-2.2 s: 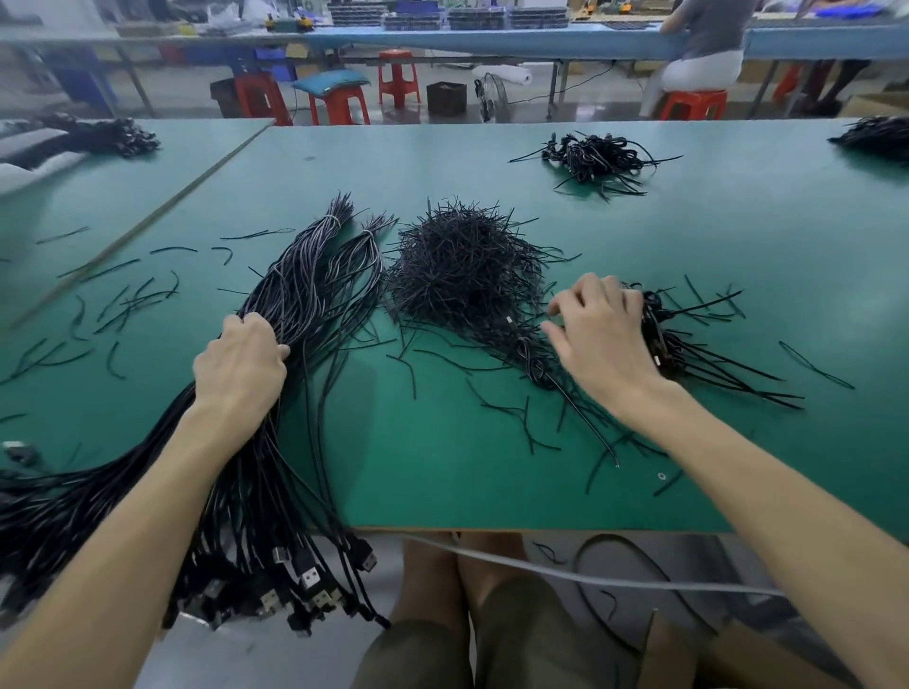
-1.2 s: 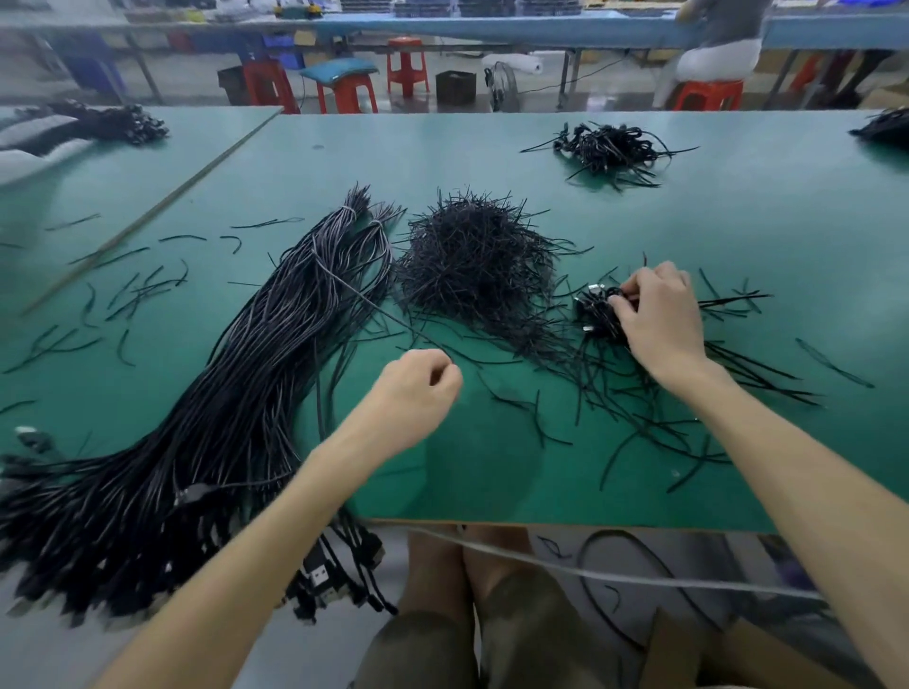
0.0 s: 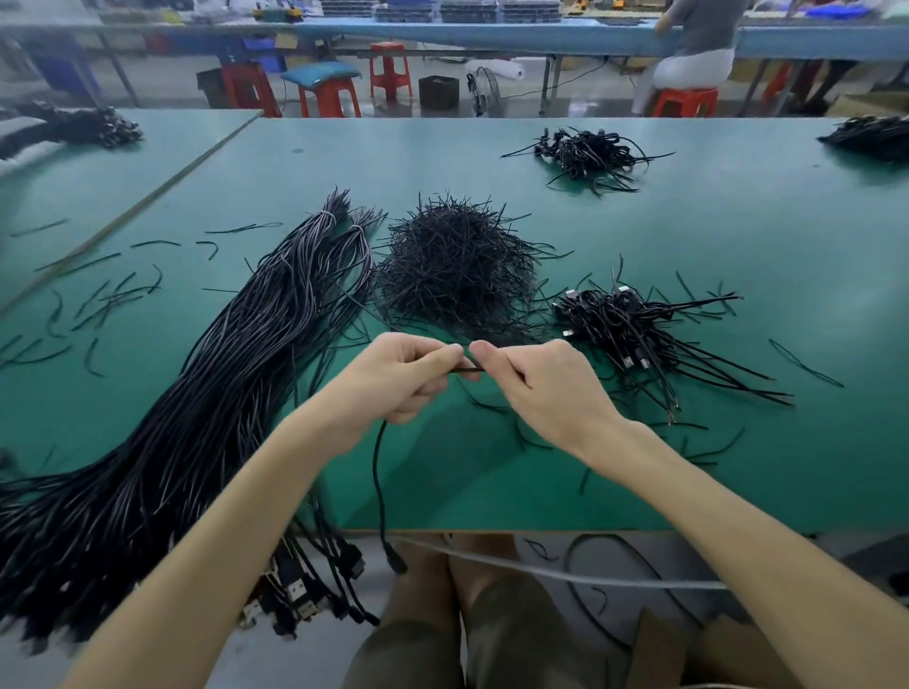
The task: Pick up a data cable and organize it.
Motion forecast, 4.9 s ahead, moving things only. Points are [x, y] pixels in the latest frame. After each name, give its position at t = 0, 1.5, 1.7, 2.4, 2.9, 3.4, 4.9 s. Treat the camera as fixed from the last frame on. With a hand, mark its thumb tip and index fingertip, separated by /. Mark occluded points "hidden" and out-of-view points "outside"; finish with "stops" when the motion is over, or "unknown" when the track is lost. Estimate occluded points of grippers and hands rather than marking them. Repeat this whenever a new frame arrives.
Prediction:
black USB data cable: [466, 369] [427, 412] [445, 419] [407, 330] [420, 350] [374, 352] [418, 358]
left hand: [459, 345]/[471, 377] [326, 308]/[327, 359] [398, 365]/[364, 436] [399, 289]/[467, 287] [432, 347]/[461, 358] [322, 289]/[352, 330] [394, 322]/[419, 362]
right hand: [479, 344]/[514, 401] [503, 393]/[551, 438] [508, 379]/[558, 425] [413, 356]/[430, 435] [440, 303]/[484, 375] [463, 314]/[490, 382] [421, 392]/[405, 345]

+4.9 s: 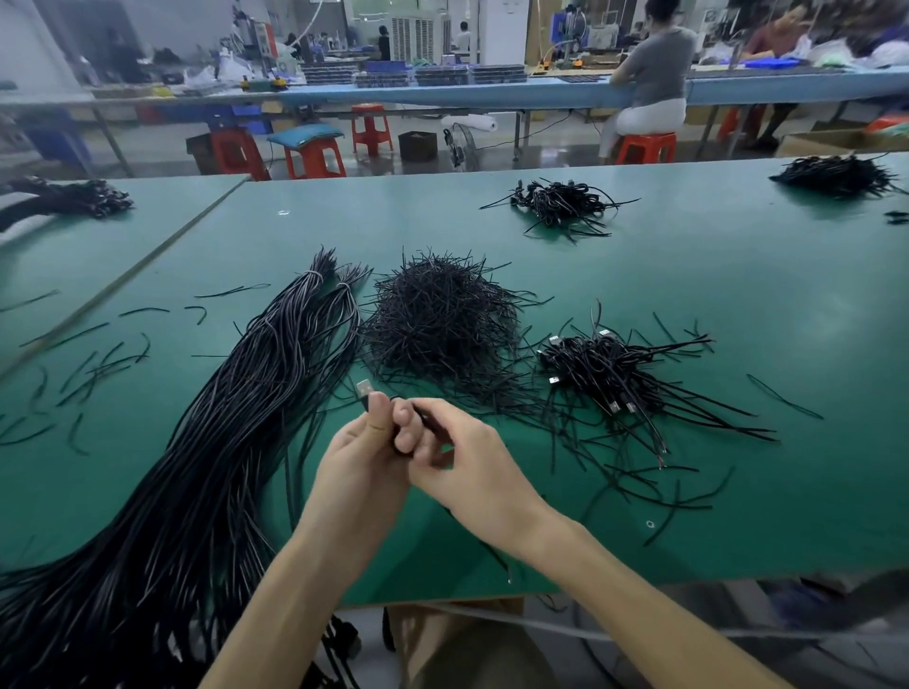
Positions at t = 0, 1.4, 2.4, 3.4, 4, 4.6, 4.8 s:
black USB data cable: [409, 423] [404, 445] [369, 376] [365, 378] [371, 384] [384, 390] [381, 392]
black twist tie: hidden hidden hidden hidden [356, 405] [385, 408] [384, 408]
left hand: [384, 391]/[411, 429] [416, 448]/[394, 435] [358, 384]/[365, 415] [356, 386]/[368, 415] [358, 386]/[373, 413] [368, 384]/[380, 425] [365, 382]/[367, 427]
right hand: [414, 456]/[396, 410] [460, 464]/[421, 423] [442, 360]/[433, 309] [409, 381]/[410, 387] [375, 419]/[378, 421] [394, 411]/[397, 415] [389, 415]/[392, 417]

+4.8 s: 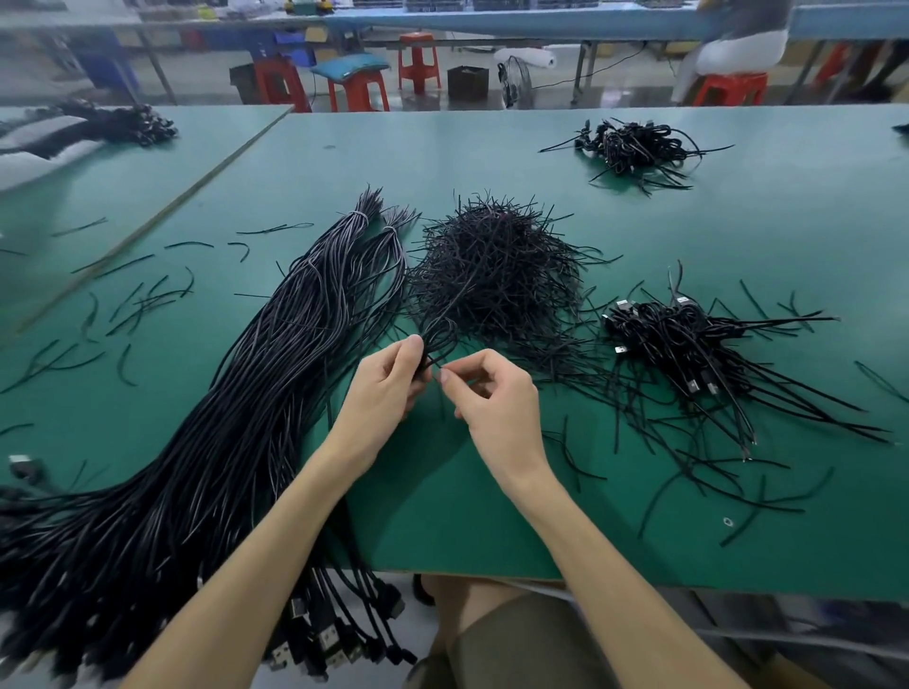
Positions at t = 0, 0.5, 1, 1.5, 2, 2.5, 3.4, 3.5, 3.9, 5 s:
black USB data cable: [432, 347] [437, 364] [449, 367] [446, 369] [432, 366] [389, 352] [417, 365] [416, 364] [418, 365] [418, 371]
black twist tie: [435, 365] hidden hidden hidden [433, 373] [408, 364] [425, 368] [425, 367] [428, 370] hidden
left hand: [415, 335]/[415, 384] [432, 355]/[442, 392] [439, 350]/[456, 383] [434, 349]/[457, 377] [426, 352]/[418, 395] [395, 342]/[379, 377] [417, 353]/[402, 394] [418, 347]/[407, 392] [419, 355]/[403, 395] [418, 360]/[398, 406]
right hand: [440, 373]/[444, 375] [421, 376]/[422, 327] [420, 376]/[429, 370] [421, 380]/[436, 365] [434, 379]/[452, 386] [420, 376]/[432, 389] [431, 375]/[443, 384] [433, 374]/[448, 392] [435, 369]/[448, 379] [429, 377]/[426, 393]

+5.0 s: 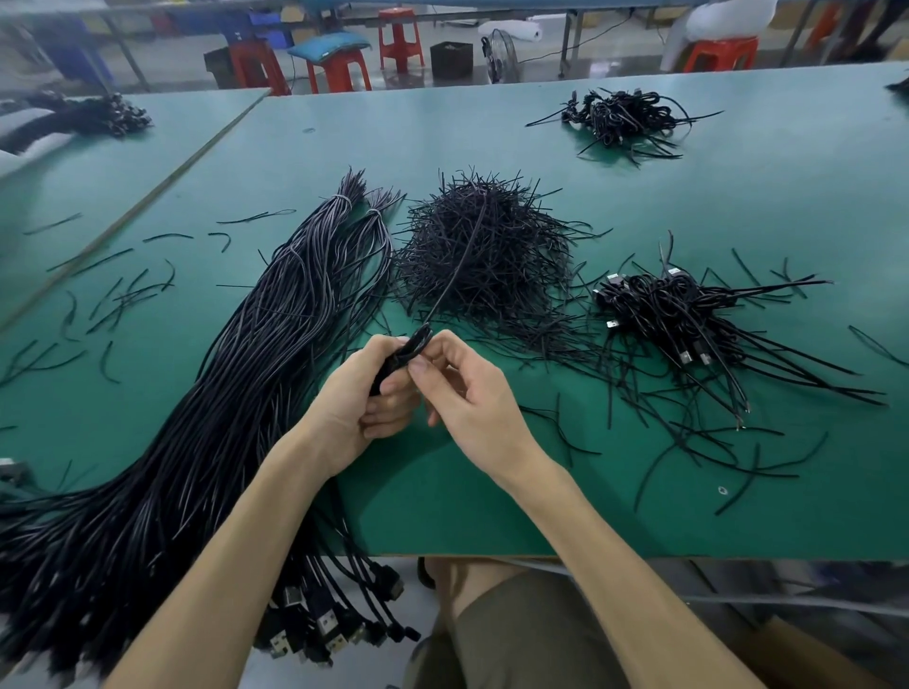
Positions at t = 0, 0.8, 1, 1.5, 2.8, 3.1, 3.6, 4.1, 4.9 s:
black USB data cable: [403, 355] [426, 336] [431, 337] [466, 298] [454, 389] [419, 446] [450, 397] [429, 362] [449, 406]
black twist tie: hidden [439, 341] [441, 340] hidden hidden hidden [466, 395] [468, 399] [473, 406]
left hand: [404, 343]/[385, 391] [409, 343]/[439, 329] [419, 344]/[438, 308] [453, 282]/[461, 312] [451, 348]/[464, 379] [468, 390]/[439, 453] [454, 426]/[471, 340] [448, 369]/[459, 375] [477, 364]/[470, 422]
right hand: [415, 361]/[413, 377] [452, 343]/[448, 368] [453, 342]/[451, 367] [468, 323]/[466, 351] [470, 377]/[499, 394] [495, 419]/[482, 430] [483, 381]/[511, 396] [474, 364]/[498, 394] [485, 402]/[513, 411]

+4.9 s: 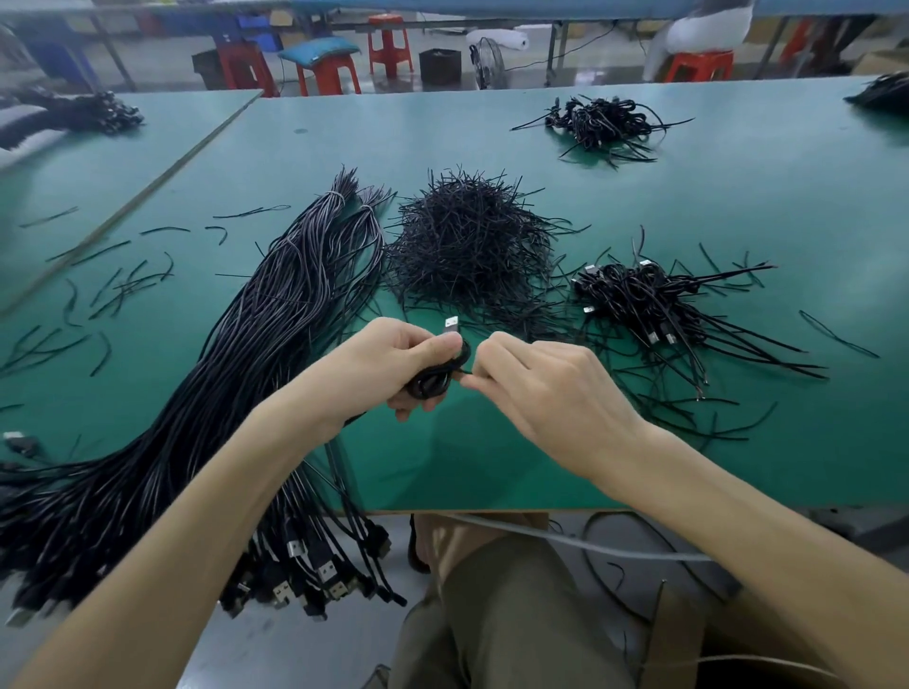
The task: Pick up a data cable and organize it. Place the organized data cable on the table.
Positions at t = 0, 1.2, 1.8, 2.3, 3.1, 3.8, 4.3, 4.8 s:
black USB data cable: [438, 372] [477, 351] [604, 277] hidden hidden hidden hidden hidden
black USB data cable: hidden hidden hidden [410, 391] [456, 276] [443, 356] [456, 401] [467, 355]
left hand: [462, 335]/[457, 388] [449, 349]/[454, 371] [301, 361]/[302, 349] [453, 372]/[462, 361] [297, 290]/[337, 273] [238, 271]/[244, 291] unknown
right hand: [470, 368]/[495, 376] [478, 368]/[481, 343] [616, 286]/[628, 266] [447, 401]/[417, 307] [588, 286]/[564, 306] [563, 371]/[542, 384] [582, 312]/[615, 377] [539, 184]/[565, 270]

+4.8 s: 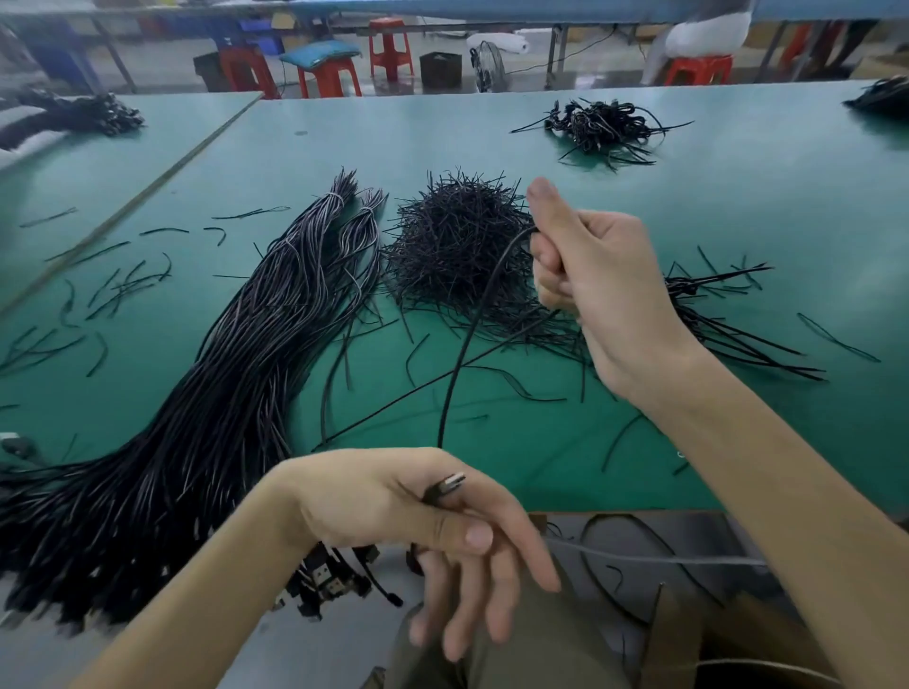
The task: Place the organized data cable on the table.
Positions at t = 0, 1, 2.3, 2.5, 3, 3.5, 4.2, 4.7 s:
black USB data cable: [462, 355] [377, 376] [393, 354] [404, 393] [401, 377] [423, 379] [436, 312] [449, 308]
left hand: [508, 528]/[505, 538] [310, 272]/[292, 305] [363, 290]/[449, 278] [366, 288]/[358, 314] [409, 300]/[442, 356] [454, 397]/[490, 393] [446, 307]/[458, 321] [439, 312]/[455, 315]
right hand: [535, 185]/[560, 271] [493, 384]/[549, 450] [427, 361]/[464, 444] [446, 370]/[493, 428] [395, 433]/[425, 326] [426, 422]/[426, 362] [432, 349]/[419, 301] [433, 328]/[439, 283]

